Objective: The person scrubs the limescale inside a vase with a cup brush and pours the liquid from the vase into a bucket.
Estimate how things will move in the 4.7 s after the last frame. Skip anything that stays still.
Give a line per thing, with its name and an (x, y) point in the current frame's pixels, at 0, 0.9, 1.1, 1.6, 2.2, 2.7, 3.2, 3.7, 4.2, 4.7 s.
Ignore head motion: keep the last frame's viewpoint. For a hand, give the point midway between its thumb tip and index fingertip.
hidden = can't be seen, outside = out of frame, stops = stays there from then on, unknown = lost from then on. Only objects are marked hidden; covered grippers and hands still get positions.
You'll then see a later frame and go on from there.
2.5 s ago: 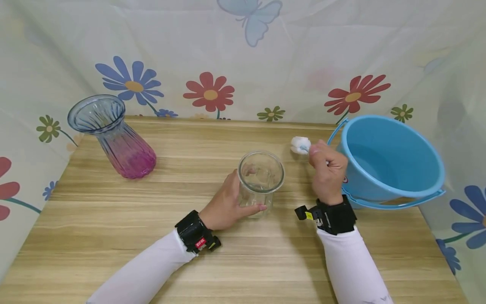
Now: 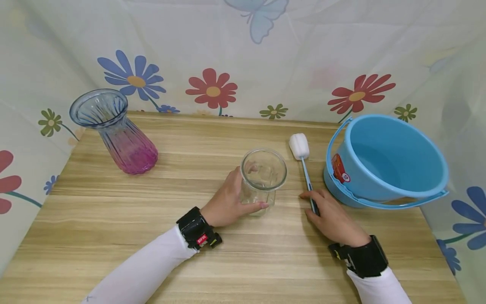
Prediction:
clear glass vase: (260, 183) (260, 183) (260, 183) (260, 183) (260, 183) (260, 183) (260, 183) (260, 183) (260, 182) (274, 174)
right hand: (306, 201) (294, 188) (282, 186) (257, 184) (257, 184) (257, 184) (258, 183) (256, 185) (255, 186) (270, 169)

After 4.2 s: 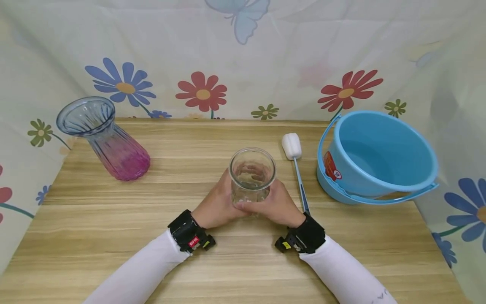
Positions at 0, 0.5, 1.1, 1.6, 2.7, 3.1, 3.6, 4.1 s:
clear glass vase: (251, 182) (264, 173) (301, 141) (330, 129) (339, 124) stops
left hand: (253, 185) (253, 184) (273, 163) (286, 143) (303, 130) (304, 129) (308, 133) (311, 133)
right hand: (247, 187) (261, 169) (298, 134) (328, 122) (355, 115) (354, 118) (355, 122) (356, 124)

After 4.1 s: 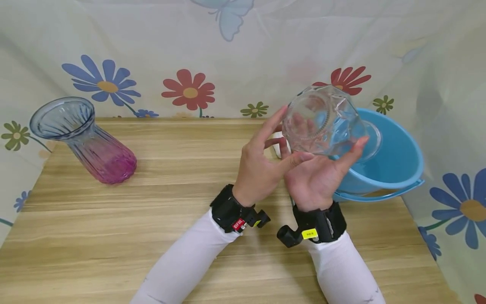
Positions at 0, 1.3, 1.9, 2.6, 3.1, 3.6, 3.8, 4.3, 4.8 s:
clear glass vase: (328, 124) (328, 126) (329, 126) (329, 126) (326, 126) (281, 135) (266, 138) (248, 146) (237, 148)
left hand: (298, 133) (300, 133) (300, 134) (301, 134) (288, 133) (250, 143) (242, 152) (226, 154) (221, 156)
right hand: (344, 123) (343, 124) (344, 125) (343, 126) (337, 119) (277, 135) (265, 140) (247, 145) (238, 147)

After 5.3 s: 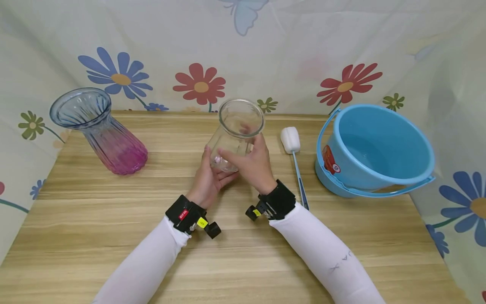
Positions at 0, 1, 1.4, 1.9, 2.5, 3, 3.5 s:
clear glass vase: (234, 139) (187, 121) (169, 117) (156, 117) (151, 120) stops
left hand: (222, 147) (185, 137) (173, 136) (164, 137) (163, 137) (157, 136) (153, 137)
right hand: (235, 136) (189, 119) (173, 114) (161, 114) stops

